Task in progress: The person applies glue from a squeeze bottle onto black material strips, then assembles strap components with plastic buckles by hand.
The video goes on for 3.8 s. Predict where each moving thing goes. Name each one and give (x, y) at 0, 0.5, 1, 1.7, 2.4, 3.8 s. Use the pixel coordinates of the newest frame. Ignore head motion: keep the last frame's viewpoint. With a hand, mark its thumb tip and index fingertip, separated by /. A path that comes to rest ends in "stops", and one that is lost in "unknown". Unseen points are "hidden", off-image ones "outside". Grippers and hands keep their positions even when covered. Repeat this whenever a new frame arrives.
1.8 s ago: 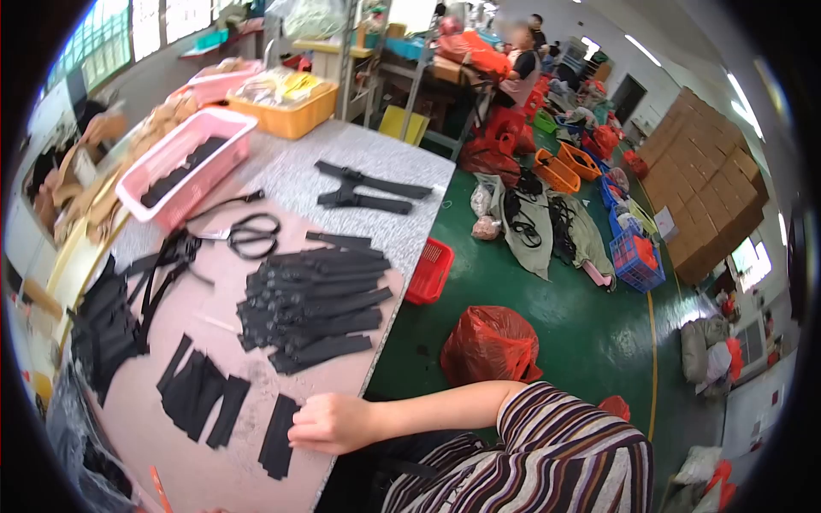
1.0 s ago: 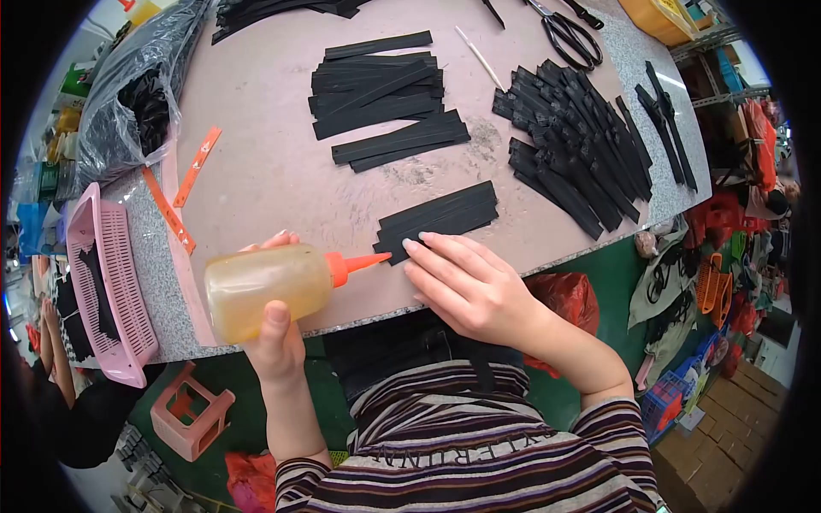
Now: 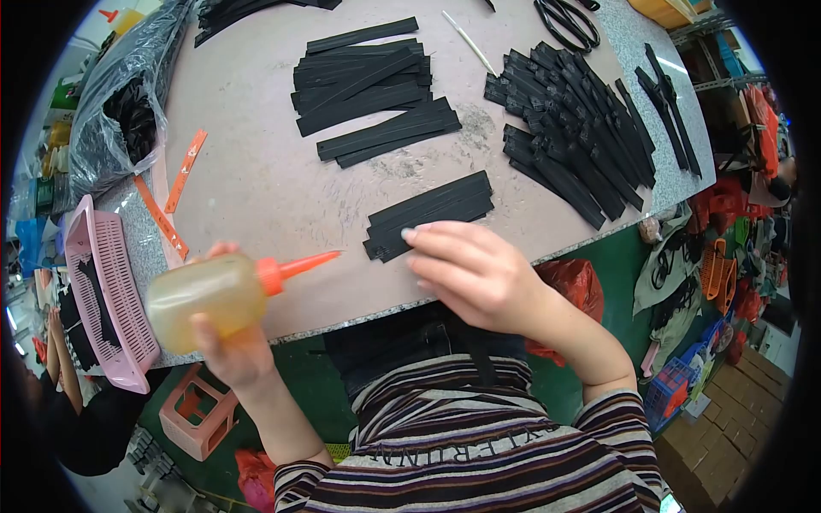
glue squeeze bottle with orange nozzle: (212, 300) (264, 285) (276, 243) (275, 248) (317, 227) (207, 283)
black fabric strip: (439, 224) (425, 234) (426, 234) (448, 248) (639, 199) hidden
black fabric strip: (427, 219) (427, 219) (427, 219) (427, 219) (427, 219) (464, 229)
left hand: (191, 316)/(191, 257) (273, 296)/(235, 236) (211, 250)/(274, 193) (207, 257)/(278, 202) (248, 232)/(331, 182) (172, 305)/(194, 235)
right hand: (429, 282)/(419, 261) (420, 252)/(411, 239) (421, 248)/(417, 239) (453, 256)/(451, 246) (648, 170)/(647, 169) (488, 246)/(492, 220)

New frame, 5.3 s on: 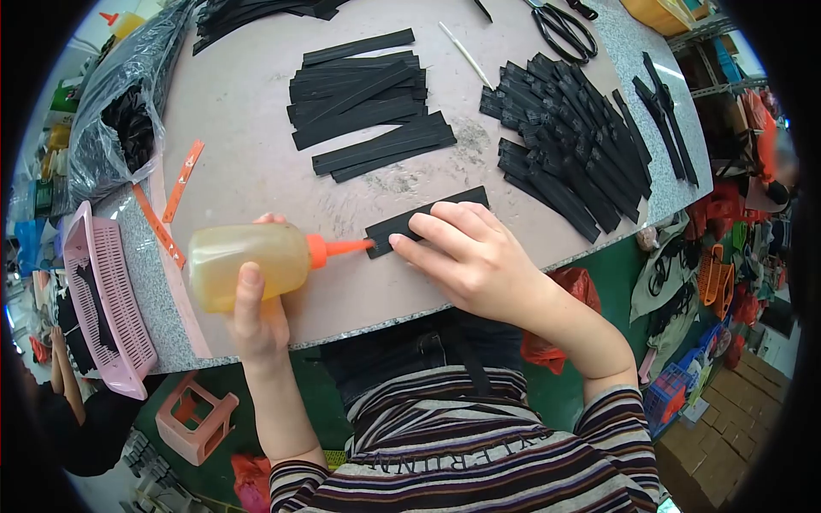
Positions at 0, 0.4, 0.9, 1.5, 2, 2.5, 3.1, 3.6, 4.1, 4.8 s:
glue squeeze bottle with orange nozzle: (254, 263) (206, 278) (280, 230) (231, 264) (250, 267) (222, 257) (280, 197) (267, 233) (271, 243) (332, 248)
black fabric strip: (417, 235) (412, 233) (420, 253) hidden hidden hidden hidden hidden hidden hidden
black fabric strip: (408, 228) (408, 228) (408, 228) (408, 228) (408, 228) (415, 230) (447, 237) (650, 141) stops
black fabric strip: (421, 213) (421, 213) (421, 213) (421, 213) (421, 213) (421, 213) (421, 213) (421, 213) (473, 237) (475, 243)
left hand: (246, 268)/(242, 220) (177, 294)/(195, 233) (219, 236)/(277, 187) (208, 274)/(214, 216) (252, 271)/(238, 220) (182, 275)/(209, 214) (224, 197)/(292, 158) (207, 237)/(258, 195) (210, 251)/(270, 203) (347, 252)/(324, 195)
right hand: (434, 267)/(408, 238) (429, 244)/(419, 219) (442, 246)/(438, 237) (487, 240)/(479, 215) (432, 265)/(407, 236) (423, 241)/(421, 218) (479, 236)/(482, 229) (648, 142)/(661, 134) (508, 243)/(513, 230) (480, 274)/(475, 250)

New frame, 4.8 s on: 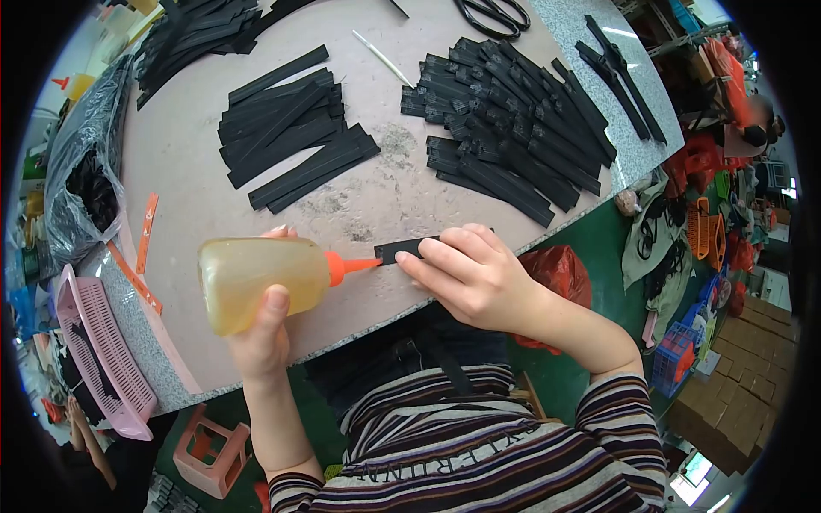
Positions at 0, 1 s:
glue squeeze bottle with orange nozzle: (267, 281) (180, 310)
black fabric strip: (423, 246) (466, 195)
left hand: (277, 284)/(256, 231) (147, 332)/(168, 269)
right hand: (427, 279)/(414, 256) (502, 197)/(509, 181)

